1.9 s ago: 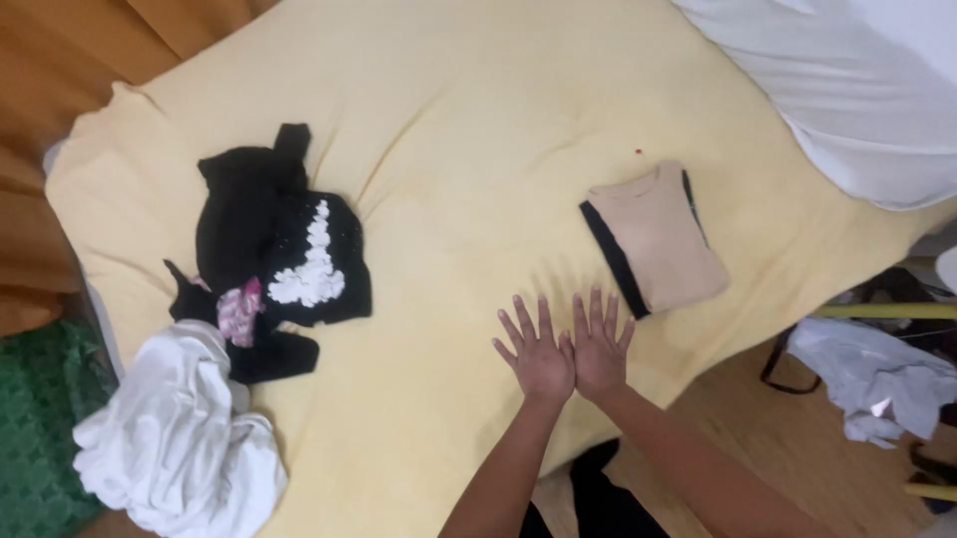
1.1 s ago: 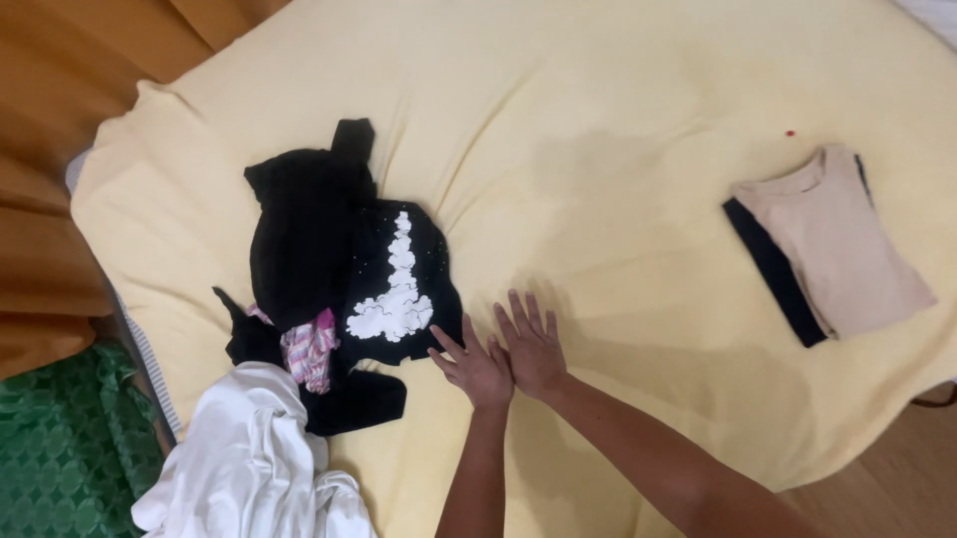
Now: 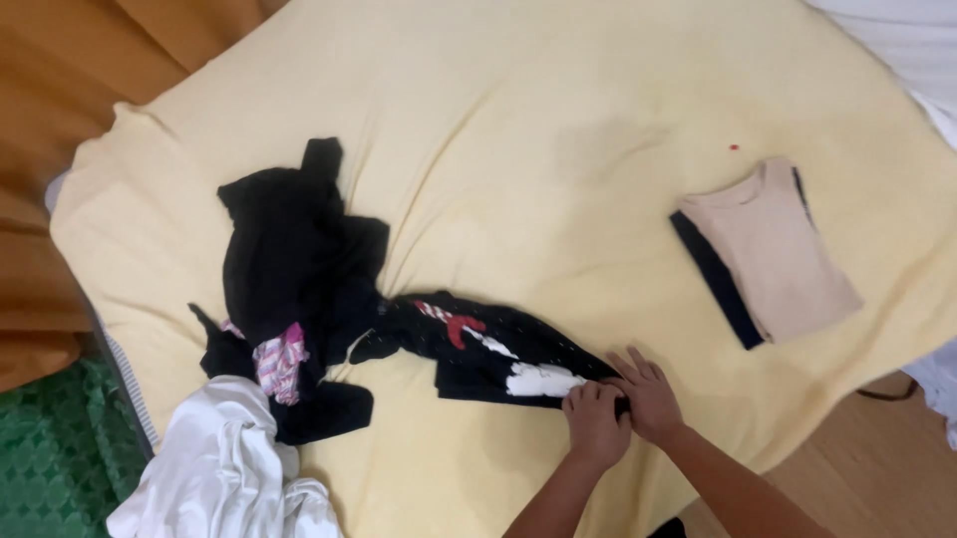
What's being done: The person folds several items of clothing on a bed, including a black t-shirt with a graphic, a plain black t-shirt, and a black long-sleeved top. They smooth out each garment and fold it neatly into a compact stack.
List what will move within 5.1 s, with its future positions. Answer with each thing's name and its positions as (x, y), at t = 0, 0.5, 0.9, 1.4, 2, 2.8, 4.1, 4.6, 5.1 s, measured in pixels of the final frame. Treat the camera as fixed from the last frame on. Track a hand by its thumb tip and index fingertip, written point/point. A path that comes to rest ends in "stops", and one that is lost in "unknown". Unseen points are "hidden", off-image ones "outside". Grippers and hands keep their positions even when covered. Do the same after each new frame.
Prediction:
black t-shirt with rocket graphic: (493, 356) (633, 422) (781, 456) outside outside outside outside outside outside
left hand: (625, 415)/(620, 395) (765, 448)/(786, 411) outside outside outside outside (935, 441)/(951, 432) outside outside
right hand: (624, 405)/(598, 374) (790, 431)/(776, 402) (940, 392)/(923, 384) outside outside outside outside outside outside

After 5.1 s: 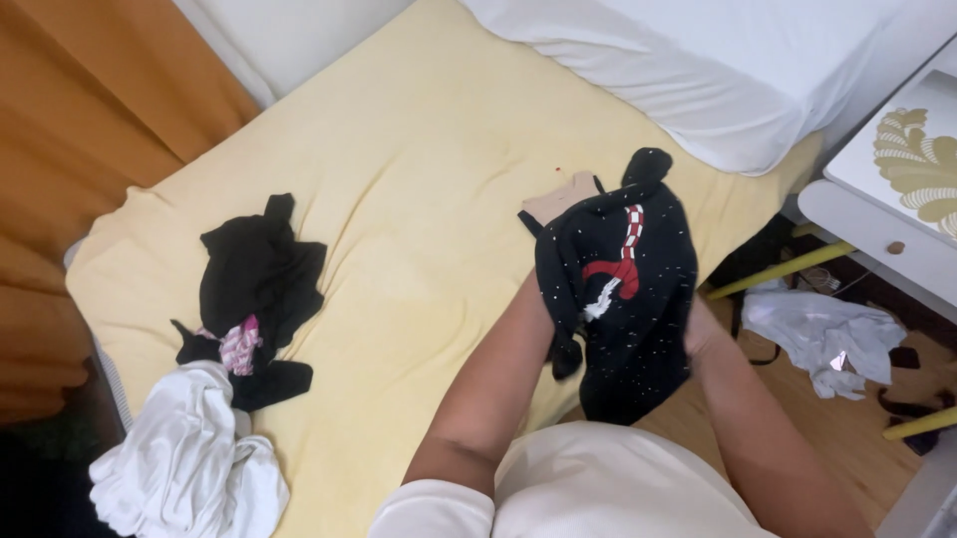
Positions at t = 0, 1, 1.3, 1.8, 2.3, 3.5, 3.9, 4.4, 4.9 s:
black t-shirt with rocket graphic: (621, 284) (559, 318) (534, 302) (516, 318) (427, 317) (449, 346) (447, 330) (457, 335) (437, 313)
left hand: (614, 208)/(618, 216) (549, 299)/(542, 282) (485, 285)/(482, 280) (470, 339)/(466, 329) (314, 313)/(300, 312) (364, 495)/(369, 477) (354, 405)/(351, 401) (371, 436)/(357, 441) (323, 389)/(327, 382)
right hand: (662, 257)/(644, 250) (562, 289)/(542, 270) (572, 255)/(564, 245) (559, 288)/(552, 283) (480, 253)/(479, 245) (573, 375)/(562, 382) (548, 331)/(554, 325) (582, 368)/(589, 357) (607, 284)/(605, 268)

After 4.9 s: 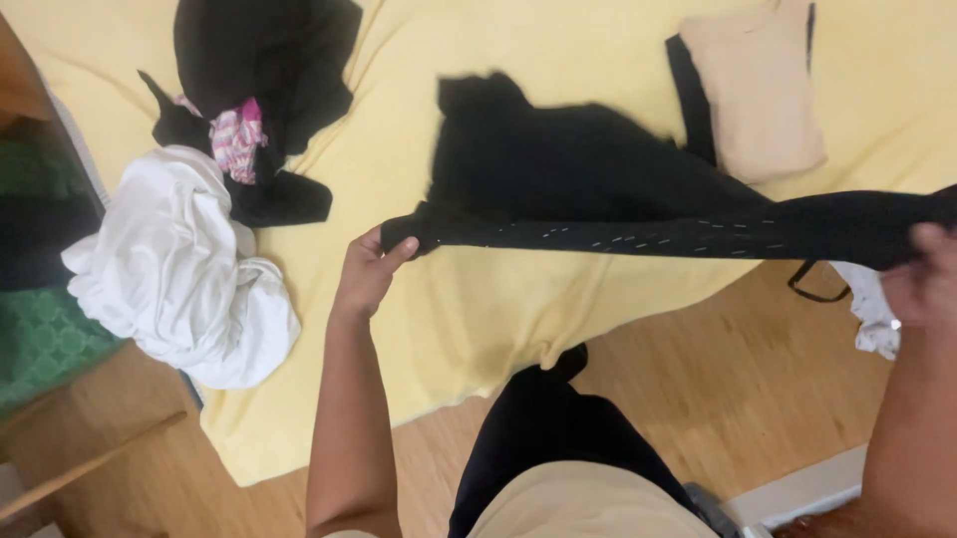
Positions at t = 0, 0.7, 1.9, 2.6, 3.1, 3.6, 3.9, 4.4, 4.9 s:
black t-shirt with rocket graphic: (598, 187) (700, 300) (645, 235) (718, 225) (748, 241) (677, 247) (664, 203) (711, 56) (603, 223)
left hand: (416, 246)/(419, 233) (482, 212)/(483, 210) (458, 46)/(472, 53) (586, 70)/(613, 92) (640, 129)/(663, 133) (600, 134)/(611, 134) (567, 10)/(552, 18) outside (434, 184)/(420, 183)
right hand: (882, 231)/(897, 207) (943, 334)/outside (847, 351)/(867, 303) outside (887, 287)/(913, 225) (801, 303)/(822, 255) (859, 244)/(951, 202) (833, 216)/(951, 157) (656, 347)/(716, 319)

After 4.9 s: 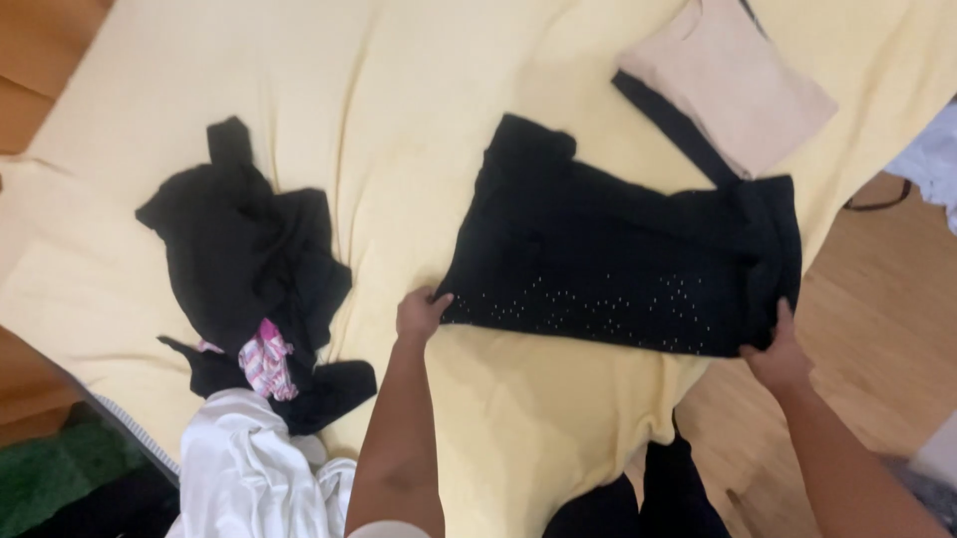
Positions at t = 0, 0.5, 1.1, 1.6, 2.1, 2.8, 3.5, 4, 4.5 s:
black t-shirt with rocket graphic: (621, 257) (627, 249) (617, 247) (616, 241) (615, 228) (620, 250) (614, 263) (605, 262) (606, 266)
left hand: (452, 298)/(439, 302) (469, 276)/(460, 270) (501, 268)/(490, 250) (496, 234)/(500, 195) (518, 227)/(518, 212) (653, 304)/(659, 268) (706, 332)/(706, 313) (745, 323)/(731, 307) (688, 315)/(685, 306)
right hand: (736, 347)/(783, 293) (627, 288)/(627, 258) (640, 296)/(654, 280) (549, 256)/(557, 217) (563, 240)/(568, 216) (707, 328)/(705, 300) (769, 346)/(760, 325) (762, 348)/(755, 320) (777, 364)/(772, 344)

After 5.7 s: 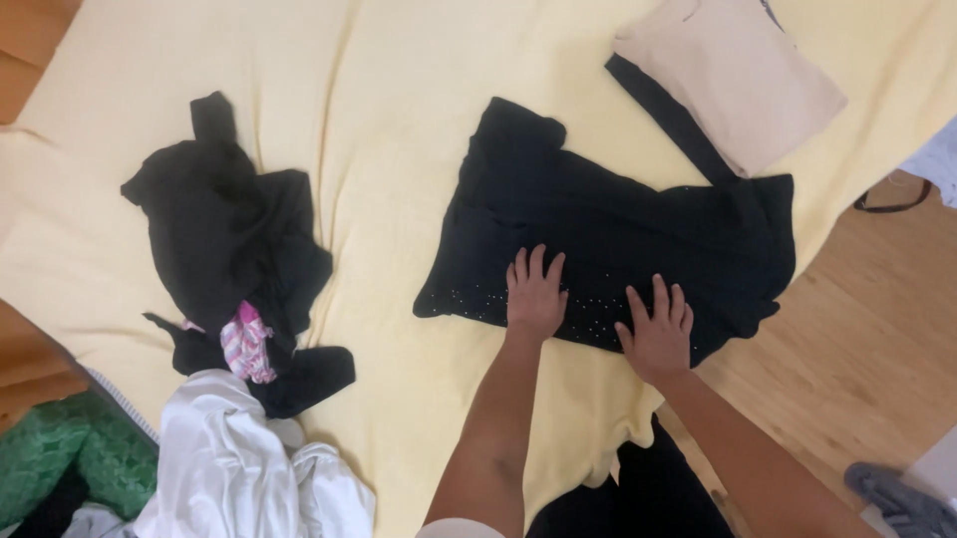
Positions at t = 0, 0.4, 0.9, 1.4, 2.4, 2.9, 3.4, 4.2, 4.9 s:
black t-shirt with rocket graphic: (601, 247) (591, 260) (590, 278) (595, 274) (604, 282) (604, 289) (610, 283) (611, 296) (616, 289)
left hand: (565, 292)/(560, 246) (553, 209)/(558, 188) (550, 159)/(555, 156) (498, 216)/(501, 207) (486, 206)/(446, 196) (473, 218)/(456, 202) (652, 293)/(646, 267) (626, 285)/(624, 274) (643, 306)/(633, 281)
right hand: (618, 325)/(631, 285) (573, 236)/(574, 197) (584, 216)/(583, 199) (594, 268)/(582, 246) (583, 302)/(559, 276) (596, 303)/(577, 272) (673, 289)/(661, 273) (780, 342)/(762, 330) (795, 309)/(801, 283)

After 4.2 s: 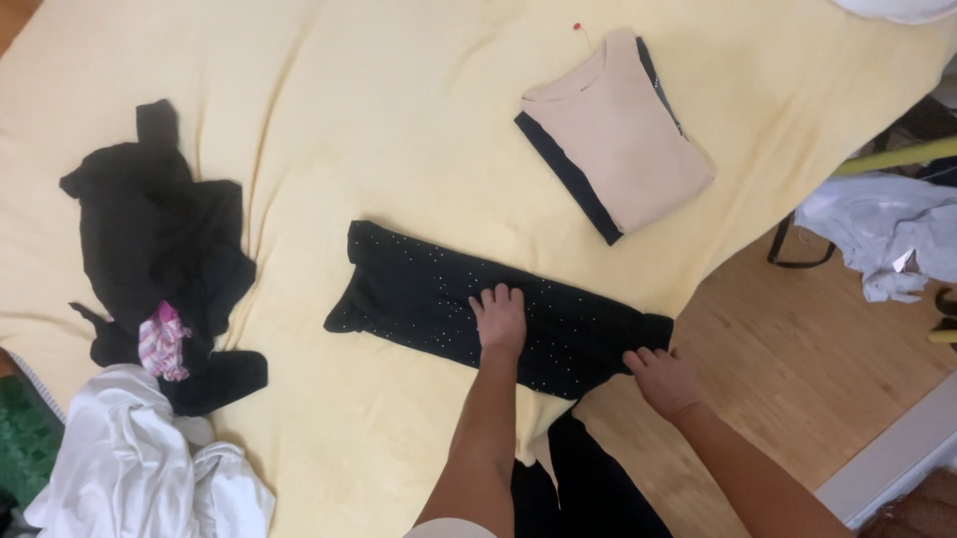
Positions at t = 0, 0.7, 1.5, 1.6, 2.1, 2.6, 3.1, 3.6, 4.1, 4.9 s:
black t-shirt with rocket graphic: (501, 317) (503, 310) (510, 310) (510, 307) (514, 309) (507, 314) (469, 290) (474, 274) (477, 265) (457, 264)
left hand: (514, 307)/(514, 297) (521, 328)/(517, 304) (560, 295)/(557, 275) (573, 307)/(564, 271) (594, 335)/(576, 287) (574, 297)/(563, 279) (425, 257)/(467, 263) (455, 267)/(451, 225) (422, 261)/(406, 220) (440, 267)/(423, 224)
right hand: (644, 370)/(631, 358) (657, 340)/(664, 317) (675, 318)/(684, 311) (664, 320)/(682, 308) (667, 348)/(671, 341) (610, 321)/(617, 295) (496, 307)/(504, 273) (497, 292)/(524, 256) (476, 297)/(491, 254) (485, 295)/(496, 252)

